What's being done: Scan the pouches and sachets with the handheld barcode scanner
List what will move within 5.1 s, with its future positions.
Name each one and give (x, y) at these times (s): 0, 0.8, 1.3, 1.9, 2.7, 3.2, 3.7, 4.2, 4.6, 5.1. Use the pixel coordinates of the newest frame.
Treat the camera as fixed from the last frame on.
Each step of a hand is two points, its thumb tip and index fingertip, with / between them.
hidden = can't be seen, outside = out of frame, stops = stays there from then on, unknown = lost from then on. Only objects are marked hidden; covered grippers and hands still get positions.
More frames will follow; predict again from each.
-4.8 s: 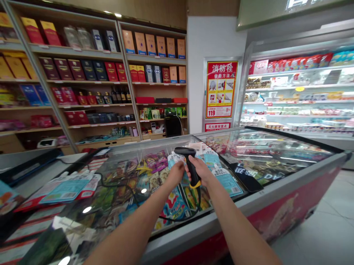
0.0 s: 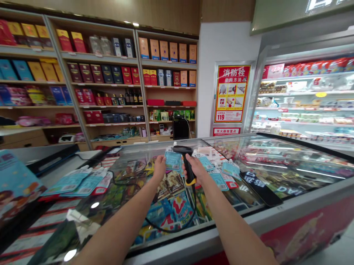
black and yellow barcode scanner: (187, 162) (186, 173) (185, 173) (155, 174) (103, 188) (131, 183) (166, 170) (207, 167) (206, 165) (185, 171)
light blue spouted pouch: hidden (161, 159) (161, 159) (120, 164) (49, 187) (60, 183) (60, 183) hidden hidden hidden
light blue spouted pouch: hidden hidden hidden hidden hidden hidden hidden hidden (190, 160) (165, 159)
right hand: (185, 154)/(183, 160) (181, 168)/(184, 175) (180, 169)/(182, 174) (152, 166)/(153, 176) (97, 180)/(99, 189) (126, 174)/(126, 182) (162, 161)/(163, 170) (205, 159)/(202, 164) (204, 157)/(202, 162) (181, 164)/(183, 172)

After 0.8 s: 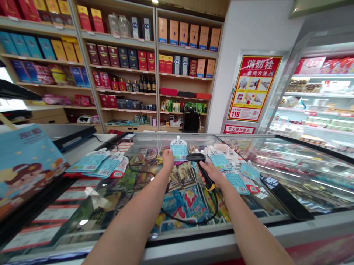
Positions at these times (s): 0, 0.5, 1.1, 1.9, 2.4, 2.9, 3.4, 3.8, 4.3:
black and yellow barcode scanner: (202, 168) (202, 168) (172, 164) (122, 172) (148, 170) (185, 162) (229, 165) (227, 163) (202, 166)
light blue spouted pouch: (179, 150) (178, 150) (141, 151) (73, 164) (83, 161) (83, 161) hidden hidden hidden
light blue spouted pouch: hidden hidden hidden hidden hidden hidden hidden (205, 155) (178, 150)
left hand: (172, 149)/(172, 152) (171, 151)/(172, 152) (140, 150)/(142, 151) (89, 159)/(93, 160) (110, 162)/(102, 154) (175, 156)/(174, 159) unknown
right hand: (198, 162)/(200, 169) (197, 163)/(198, 168) (169, 156)/(170, 166) (116, 162)/(118, 172) (143, 161)/(143, 168) (182, 153)/(181, 162) (228, 156)/(222, 161) (226, 154)/(221, 159) (198, 157)/(199, 166)

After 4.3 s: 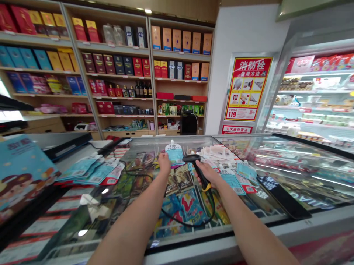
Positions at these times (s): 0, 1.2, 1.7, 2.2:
black and yellow barcode scanner: (197, 169) (195, 170) (151, 178) (126, 179)
right hand: (193, 160)/(195, 169) (193, 162)/(192, 172) (150, 166)/(145, 177) (122, 169)/(120, 179)

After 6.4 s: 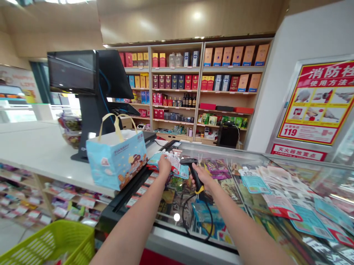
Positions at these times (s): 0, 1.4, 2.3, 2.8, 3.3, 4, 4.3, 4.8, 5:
black and yellow barcode scanner: (193, 172) (266, 180) (268, 180) (268, 181) (263, 186) (262, 187) (257, 185) (221, 174) (198, 171)
light blue spouted pouch: (254, 184) (254, 184) (256, 175) (238, 164) (236, 164) (233, 163) (231, 163) (197, 156) (177, 155)
left hand: (166, 160)/(168, 156) (248, 181)/(244, 179) (250, 182)/(246, 180) (224, 164)/(226, 165) unknown
right hand: (192, 163)/(189, 170) (265, 170)/(259, 176) (270, 171)/(263, 176) (268, 172)/(261, 177) (260, 176)/(258, 184) (259, 177)/(255, 183) (254, 175)/(251, 185) (219, 165)/(217, 175) (197, 161)/(194, 169)

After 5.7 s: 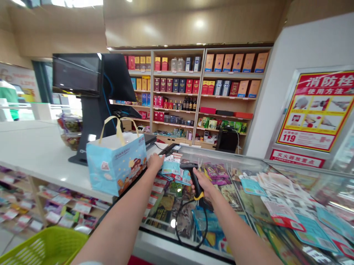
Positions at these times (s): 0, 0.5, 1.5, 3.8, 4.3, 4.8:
black and yellow barcode scanner: (193, 177) (203, 178) (276, 188) (244, 188) (195, 176) (186, 175)
light blue spouted pouch: (252, 186) (252, 186) (254, 180) (220, 165) (176, 158) (166, 163)
left hand: (162, 156)/(156, 156) (158, 163)/(160, 159) (251, 184)/(241, 179) (212, 163)/(212, 163) (171, 157)/(172, 157) (158, 161)/(160, 157)
right hand: (192, 167)/(189, 174) (203, 168)/(200, 175) (278, 178)/(270, 184) (241, 178)/(239, 191) (195, 166)/(191, 173) (186, 166)/(183, 174)

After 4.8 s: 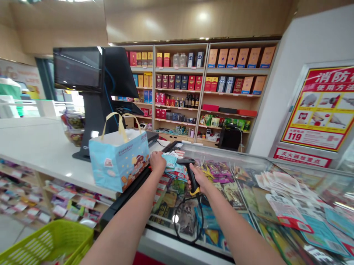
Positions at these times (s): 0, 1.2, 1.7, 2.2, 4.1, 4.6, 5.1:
black and yellow barcode scanner: (190, 172) (288, 188) (289, 188) (282, 195) (209, 172) (189, 167) (202, 171)
light blue spouted pouch: (170, 160) (182, 159) (182, 159) (182, 159) hidden hidden hidden
white and red spouted pouch: (285, 211) (275, 191) (276, 191) (245, 172) (185, 153) (169, 155) (177, 156)
left hand: (161, 158)/(164, 154) (271, 206)/(264, 191) (262, 192)/(260, 185) (228, 163)/(228, 165) (178, 150)/(178, 150) (164, 154)/(162, 152) (176, 152)/(173, 152)
right hand: (190, 163)/(187, 172) (290, 179)/(279, 185) (292, 179)/(280, 185) (279, 185)/(275, 193) (208, 162)/(203, 169) (190, 159)/(186, 167) (200, 162)/(198, 175)

